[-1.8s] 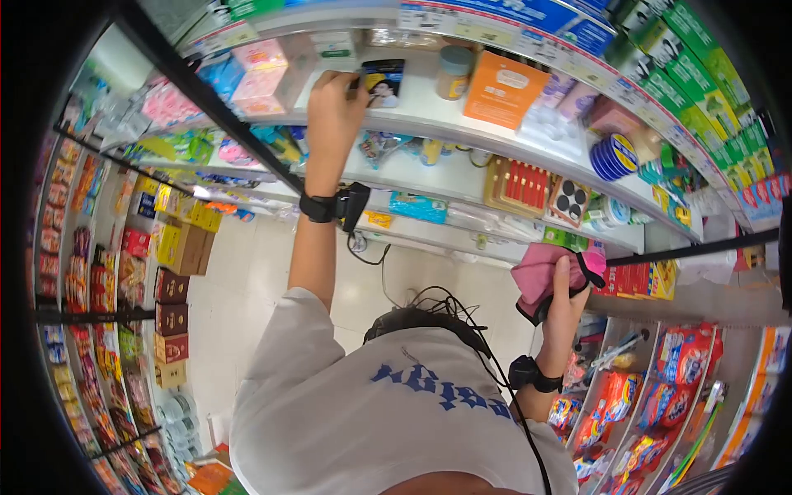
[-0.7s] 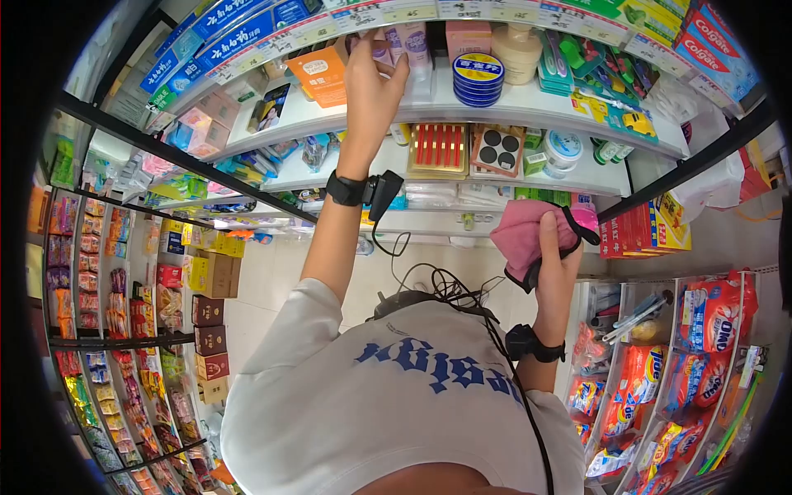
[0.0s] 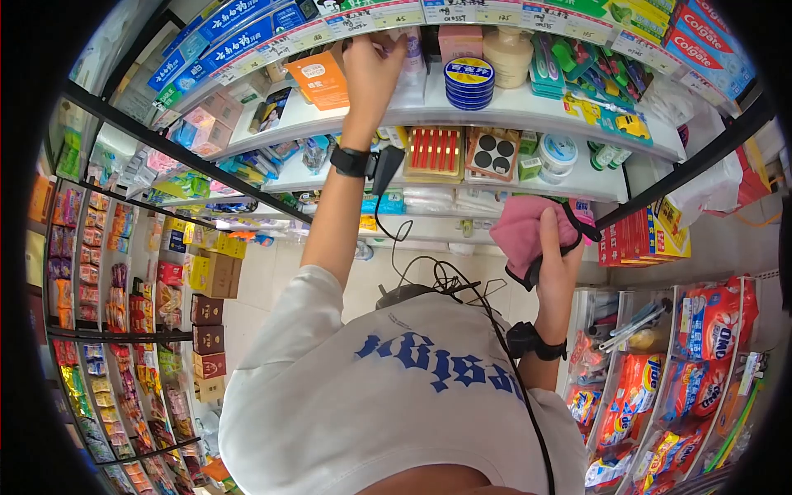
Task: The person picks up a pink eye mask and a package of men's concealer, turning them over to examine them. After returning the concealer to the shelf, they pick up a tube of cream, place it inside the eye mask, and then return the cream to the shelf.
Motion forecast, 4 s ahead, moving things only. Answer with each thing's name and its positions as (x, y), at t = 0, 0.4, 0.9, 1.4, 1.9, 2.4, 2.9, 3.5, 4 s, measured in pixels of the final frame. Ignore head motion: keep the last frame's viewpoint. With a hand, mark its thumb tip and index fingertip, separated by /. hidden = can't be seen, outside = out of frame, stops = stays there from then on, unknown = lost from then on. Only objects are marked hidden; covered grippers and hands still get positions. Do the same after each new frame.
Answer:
pink cloth eye mask with black trim: (532, 233) (515, 241) (513, 246) (503, 235) (492, 199) (519, 242) (538, 255) stops
black and blue men's concealer package: hidden (426, 43) (421, 42) (395, 57) (399, 144) (512, 182) (538, 198) (538, 192) (539, 189)
left hand: (405, 34)/(392, 38) (427, 53)/(413, 53) (419, 52)/(413, 56) (407, 77)/(399, 79) (361, 157)/(354, 150) (427, 89)/(430, 73) (457, 57)/(449, 44) (469, 54)/(470, 35) (466, 47)/(462, 29)
right hand: (549, 211)/(537, 203) (531, 219)/(532, 208) (532, 224)/(539, 210) (510, 214)/(528, 197) (492, 196)/(503, 174) (516, 211)/(546, 193) (543, 228)/(569, 209) (545, 223)/(575, 204) (547, 220)/(566, 200)

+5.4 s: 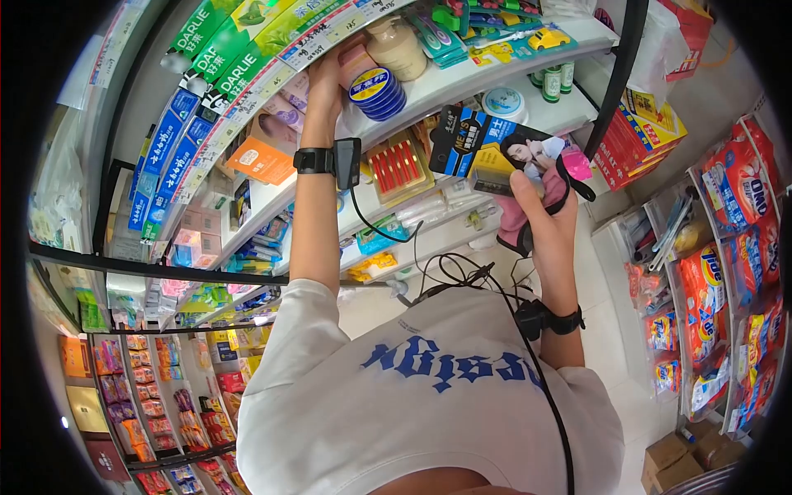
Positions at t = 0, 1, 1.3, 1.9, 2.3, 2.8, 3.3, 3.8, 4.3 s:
pink cloth eye mask with black trim: (532, 213) (517, 212) (516, 212) (516, 214) (507, 214) stops
black and blue men's concealer package: (497, 151) (478, 154) (478, 156) (481, 157) (470, 157) stops
left hand: (335, 43)/(338, 39) (350, 64)/(353, 42) (348, 64)/(351, 43) (348, 60)/(354, 38) (349, 61)/(354, 39) (349, 60)/(347, 40) stops
right hand: (516, 176)/(520, 149) (502, 177)/(509, 152) (501, 179)/(511, 152) (502, 181)/(514, 155) (493, 181)/(502, 158) (488, 180)/(498, 158) (487, 177)/(503, 152) stops

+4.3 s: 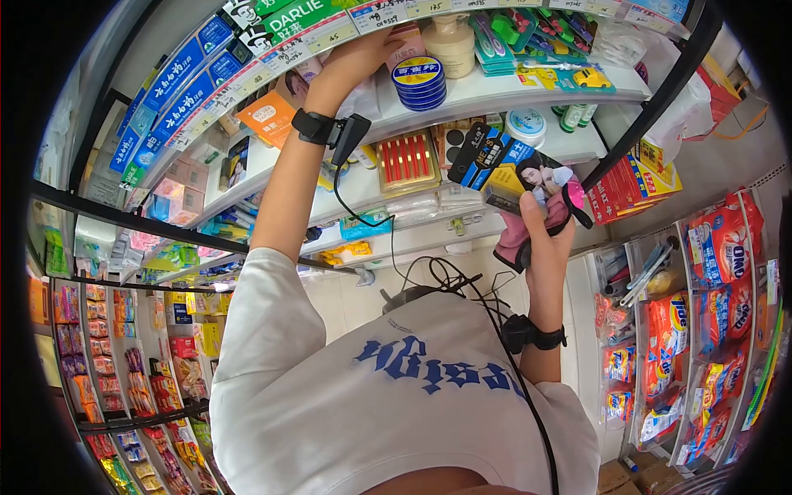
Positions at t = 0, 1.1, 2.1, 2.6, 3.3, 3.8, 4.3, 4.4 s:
pink cloth eye mask with black trim: (531, 230) (528, 234) (526, 234) (526, 234) (398, 233) (344, 238) (344, 215) (348, 262)
black and blue men's concealer package: (507, 170) (504, 173) (502, 172) (505, 176) (349, 203) (293, 214) (310, 214) (278, 205)
left hand: (397, 42)/(399, 20) (402, 43)/(408, 22) (405, 41)/(403, 21) (384, 48)/(395, 27) (323, 218)/(323, 211) (283, 238)/(278, 218) (303, 244)/(289, 215) (281, 240)/(262, 206)
right hand: (525, 197)/(537, 175) (524, 199)/(534, 176) (523, 199)/(534, 175) (521, 202)/(533, 179) (377, 221)/(383, 204) (323, 222)/(337, 217) (325, 227)/(330, 218) (333, 251)/(335, 246)

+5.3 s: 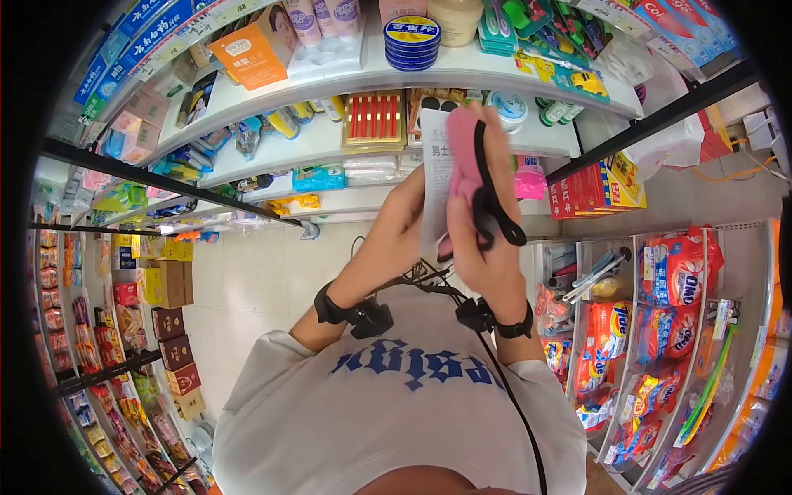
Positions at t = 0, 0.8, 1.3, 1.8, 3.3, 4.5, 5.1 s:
pink cloth eye mask with black trim: (475, 179) (467, 213) (388, 191) (175, 132) (167, 111) stops
black and blue men's concealer package: (437, 179) (345, 139) (266, 160) (163, 237) (201, 194) (320, 47) (351, 20)
left hand: (449, 204)/(462, 163) (326, 136)/(385, 115) (251, 171)/(265, 131) (167, 256)/(152, 237) (204, 217)/(191, 197) (333, 91)/(307, 46) (362, 48)/(350, 23)
right hand: (456, 193)/(480, 138) (443, 190)/(454, 166) (365, 183)/(373, 149) (170, 137)/(144, 143) (219, 224)/(211, 179) (409, 104)/(405, 79) (430, 107)/(424, 94)

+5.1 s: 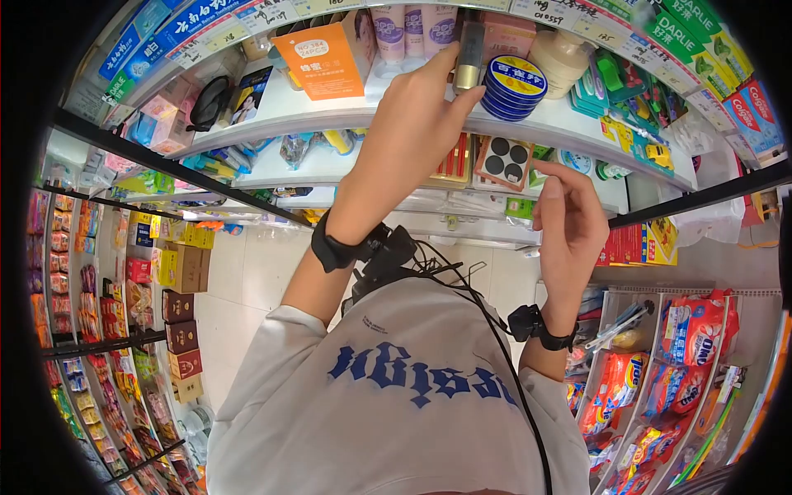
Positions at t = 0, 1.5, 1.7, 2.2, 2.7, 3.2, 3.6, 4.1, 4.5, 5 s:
black and blue men's concealer package: (469, 54) (468, 32) (468, 31) stops
left hand: (480, 94)/(463, 55) (468, 52)/(451, 50) (467, 47)/(451, 47) (467, 40)/(453, 43) (462, 45)/(450, 44) (469, 33)/(458, 27) (477, 31)/(463, 25) (486, 35)/(464, 27) (469, 33)/(456, 26) (468, 45)/(458, 42)
right hand: (545, 185)/(539, 168) (542, 198)/(534, 186) (544, 201)/(537, 188) (545, 203)/(538, 191) (543, 202)/(536, 190) (560, 219)/(555, 208) (577, 234)/(572, 221) (581, 243)/(577, 231) stops

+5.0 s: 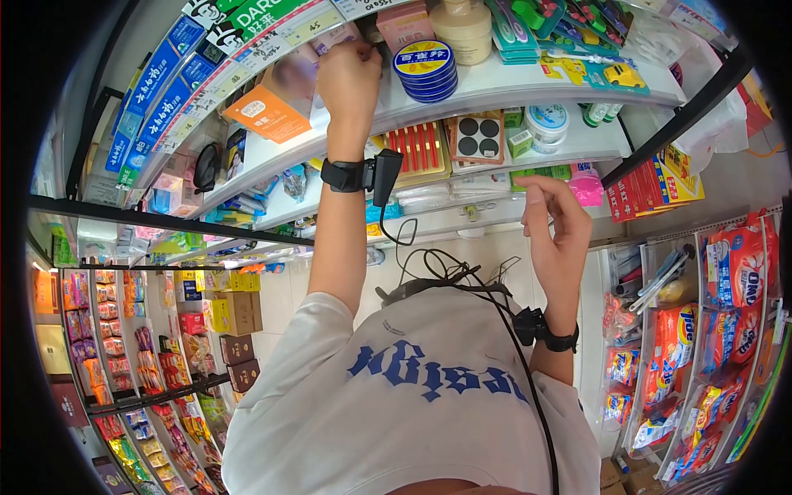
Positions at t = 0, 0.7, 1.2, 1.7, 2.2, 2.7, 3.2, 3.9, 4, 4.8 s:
black and blue men's concealer package: (370, 33) (371, 33) (372, 33) (372, 41) (369, 50) (337, 101) (376, 132) (348, 117) (351, 104) (361, 53)
left hand: (375, 51)/(369, 51) (377, 49)/(370, 51) (377, 49)/(370, 51) (374, 60)/(367, 61) (374, 79)/(367, 80) (330, 131)/(327, 131) (354, 203)/(347, 189) (340, 208)/(334, 173) (335, 210)/(333, 179) (322, 231)/(329, 212)
right hand: (530, 193)/(521, 183) (530, 198)/(521, 188) (531, 200)/(524, 188) (521, 196)/(514, 185) (509, 191)/(501, 181) (468, 182)/(460, 176) (375, 184)/(369, 162) (369, 148)/(375, 124) (371, 133)/(380, 109) (367, 45)/(375, 23)

